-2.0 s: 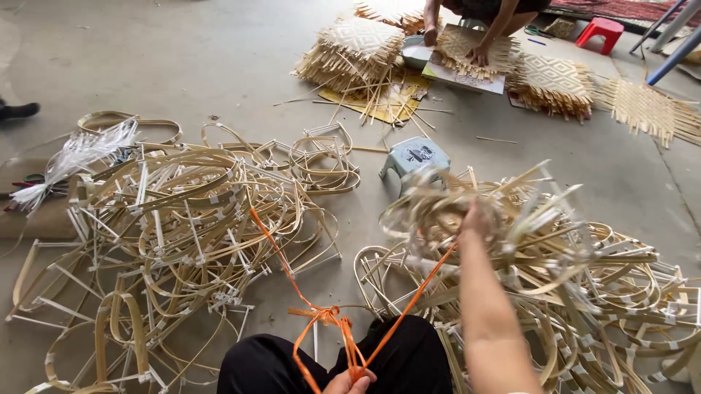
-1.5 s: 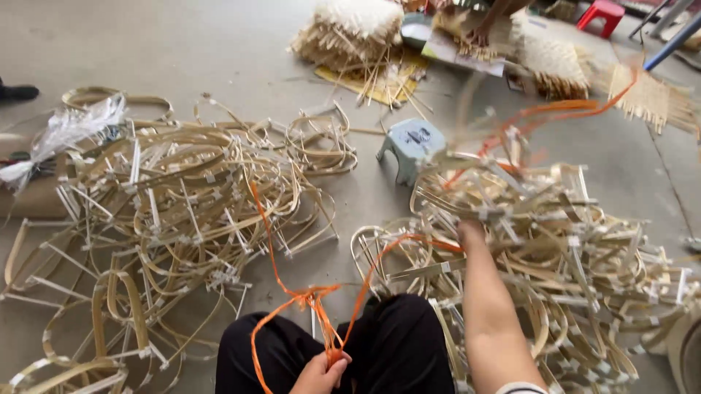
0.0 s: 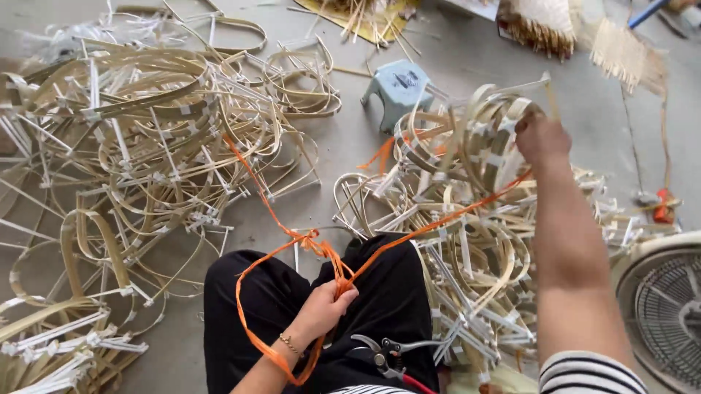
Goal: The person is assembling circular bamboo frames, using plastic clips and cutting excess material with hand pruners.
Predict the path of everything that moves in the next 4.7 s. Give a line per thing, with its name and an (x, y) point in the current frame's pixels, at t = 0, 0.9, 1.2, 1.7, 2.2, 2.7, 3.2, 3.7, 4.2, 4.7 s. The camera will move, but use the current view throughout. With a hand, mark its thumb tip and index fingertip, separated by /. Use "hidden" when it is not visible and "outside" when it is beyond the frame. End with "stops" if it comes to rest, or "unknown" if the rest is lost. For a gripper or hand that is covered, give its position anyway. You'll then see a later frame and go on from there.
orange plastic twine: (331, 260) (332, 288) (324, 285) (327, 281) (330, 280) (334, 280) (328, 280) (325, 276) (323, 267) (281, 319)
tied bundle of bamboo frames: (487, 137) (472, 173) (464, 173) (467, 169) (468, 163) (501, 158) (472, 141) (507, 164) (494, 196) (447, 245)
left hand: (355, 291)/(352, 297) (344, 329)/(342, 330) (337, 325)/(337, 327) (341, 322)/(340, 324) (342, 319)/(341, 322) (346, 325)/(345, 332) (344, 319)/(348, 324) (344, 314)/(352, 317) (332, 299)/(320, 295) (375, 276)/(361, 241)
right hand: (521, 117)/(521, 119) (465, 200)/(466, 196) (459, 193)/(457, 191) (453, 195)/(451, 196) (473, 174)/(471, 175) (525, 141)/(520, 131) (491, 145)/(502, 146) (531, 146)/(521, 148) (526, 208)/(525, 198) (449, 277)/(443, 277)

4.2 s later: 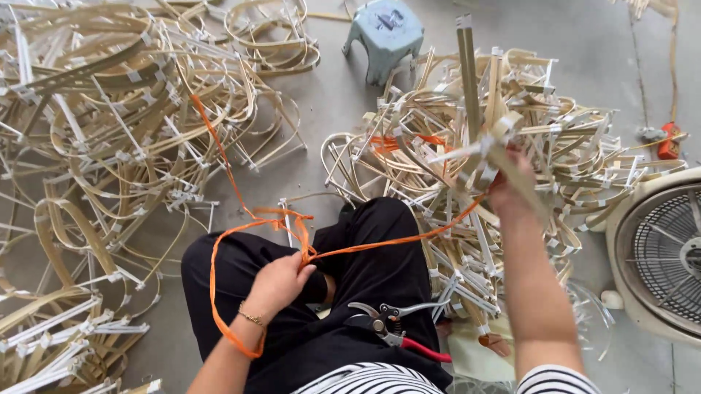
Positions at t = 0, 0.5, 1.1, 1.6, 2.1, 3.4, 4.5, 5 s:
orange plastic twine: (300, 235) (255, 296) (309, 223) (320, 199) hidden hidden hidden hidden
tied bundle of bamboo frames: (476, 142) (427, 201) (422, 219) (441, 201) (475, 82) hidden hidden hidden
U-shaped bamboo frame: hidden hidden hidden hidden hidden hidden (343, 276) (325, 280)
left hand: (312, 267)/(301, 263) (352, 241)/(334, 206) (384, 186)/(381, 170) (385, 141)/(376, 133) unknown
right hand: (509, 152)/(508, 142) (430, 233)/(425, 233) (410, 272)/(419, 250) (420, 313)/(432, 263) (501, 98)/(498, 89) (467, 193)/(460, 186) (394, 279)/(385, 259) (362, 275)/(361, 247)

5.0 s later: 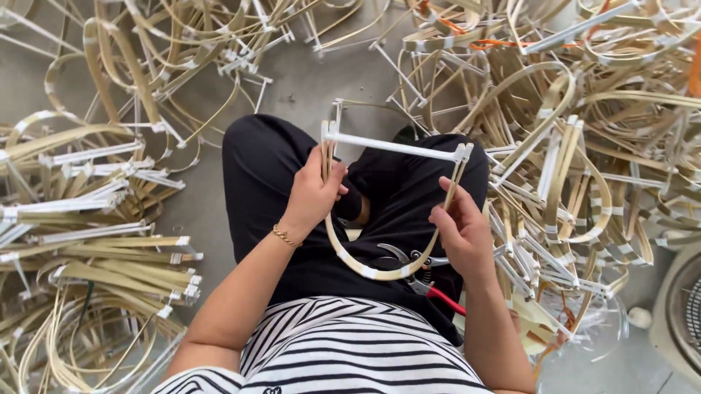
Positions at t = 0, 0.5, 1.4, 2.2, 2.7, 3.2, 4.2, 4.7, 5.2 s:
red-handled pruners: (418, 276) (418, 276) (418, 276) (463, 267) (468, 242) (463, 230) (424, 255) (438, 260) (431, 256)
U-shaped bamboo frame: (392, 202) (390, 208) (286, 222) (326, 296) (320, 301) (331, 300) (340, 309) (340, 308) (348, 304)
left hand: (338, 162)/(338, 148) (329, 162)/(315, 135) (326, 155)/(332, 141) (374, 216)/(385, 205) (373, 215)/(384, 209) (381, 220)/(392, 211) (389, 229)/(406, 214) (394, 229)/(405, 225) (396, 226)/(406, 221)
right hand: (436, 211)/(442, 180) (440, 223)/(446, 189) (431, 303)/(450, 257) (469, 315)/(464, 284) (497, 288)/(465, 258) (473, 267)/(479, 248) (426, 285)/(434, 266) (440, 302)/(429, 244) (426, 276)/(428, 245)

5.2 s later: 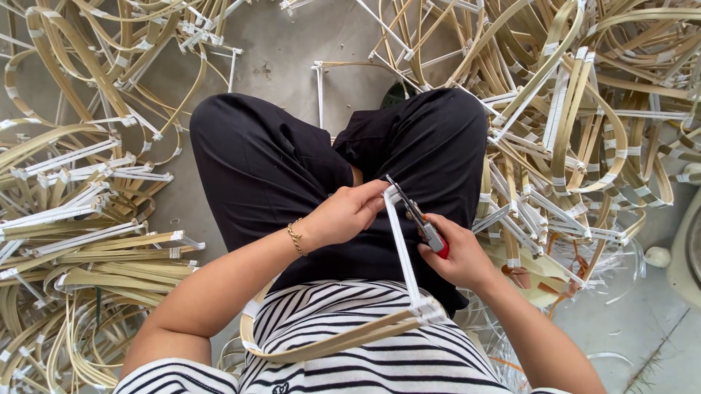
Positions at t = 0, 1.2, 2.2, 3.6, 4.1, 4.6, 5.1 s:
U-shaped bamboo frame: (340, 287) (494, 159) (467, 164) hidden hidden hidden hidden
U-shaped bamboo frame: hidden hidden hidden (657, 129) (677, 97) (400, 137) (424, 140)
left hand: (383, 201)/(394, 194) (357, 187)/(360, 140) (390, 234)/(400, 187) (318, 142)/(328, 137) (336, 167)/(342, 158) (373, 137)/(386, 133) (349, 182)/(354, 157)
right hand: (420, 249)/(421, 216) (475, 183)/(477, 157) (468, 178)/(463, 154) (640, 189)/(637, 187) (692, 161)/(680, 171) (512, 229)/(492, 214) (494, 167)/(477, 143)

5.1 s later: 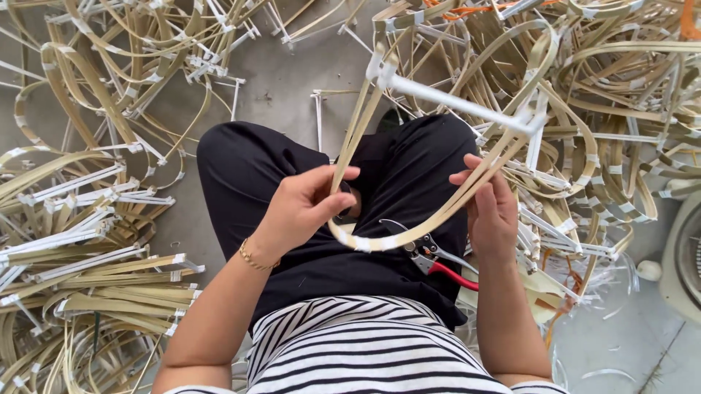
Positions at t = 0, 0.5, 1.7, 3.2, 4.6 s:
U-shaped bamboo frame: (422, 159) (416, 185) hidden hidden hidden
U-shaped bamboo frame: hidden hidden hidden outside (346, 87)
U-shaped bamboo frame: hidden hidden hidden outside (505, 106)
left hand: (350, 199)/(354, 175) (341, 204)/(354, 187) (143, 6)/(152, 3) (328, 182)/(330, 171) (274, 132)/(288, 121)
right hand: (490, 184)/(472, 161) (495, 209)/(479, 198) (513, 171)/(524, 155) outside (505, 181)/(500, 180)

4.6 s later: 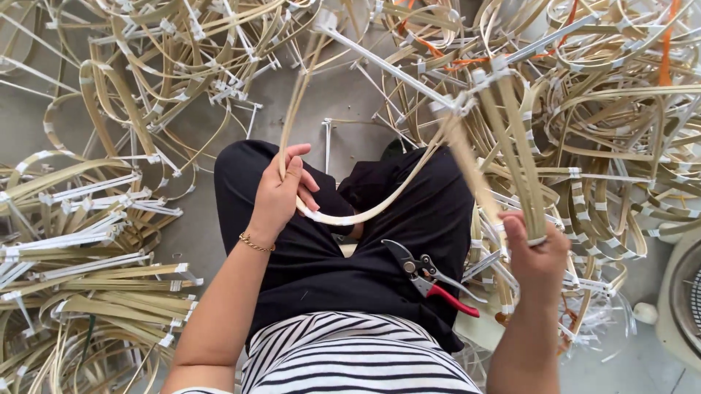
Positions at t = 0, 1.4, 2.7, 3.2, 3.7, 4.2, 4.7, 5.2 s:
U-shaped bamboo frame: (367, 126) (382, 218) (450, 167) (323, 113) (353, 131) (354, 138) (347, 146) (367, 149)
U-shaped bamboo frame: (504, 153) (523, 160) (523, 160) hidden hidden hidden hidden hidden
bunch of bamboo frames: (520, 257) (520, 257) (520, 257) (520, 257) (549, 221) (547, 196) (529, 211) (529, 211)
small black cloth: hidden hidden hidden hidden hidden (469, 273) (455, 266) (507, 295)
left hand: (300, 159)/(312, 151) (321, 169)/(319, 152) (362, 198)/(357, 162) (332, 164)/(339, 150) (339, 191)/(349, 179) (339, 196)/(348, 182) (343, 205)/(349, 188) (351, 208)/(364, 189)
right hand: (507, 218)/(501, 217) (420, 248)/(435, 212) (487, 217)/(508, 187) (462, 303)/(456, 299) (517, 208)/(493, 192) (523, 170)/(490, 174) (427, 272)/(432, 266) (508, 300)/(524, 299)

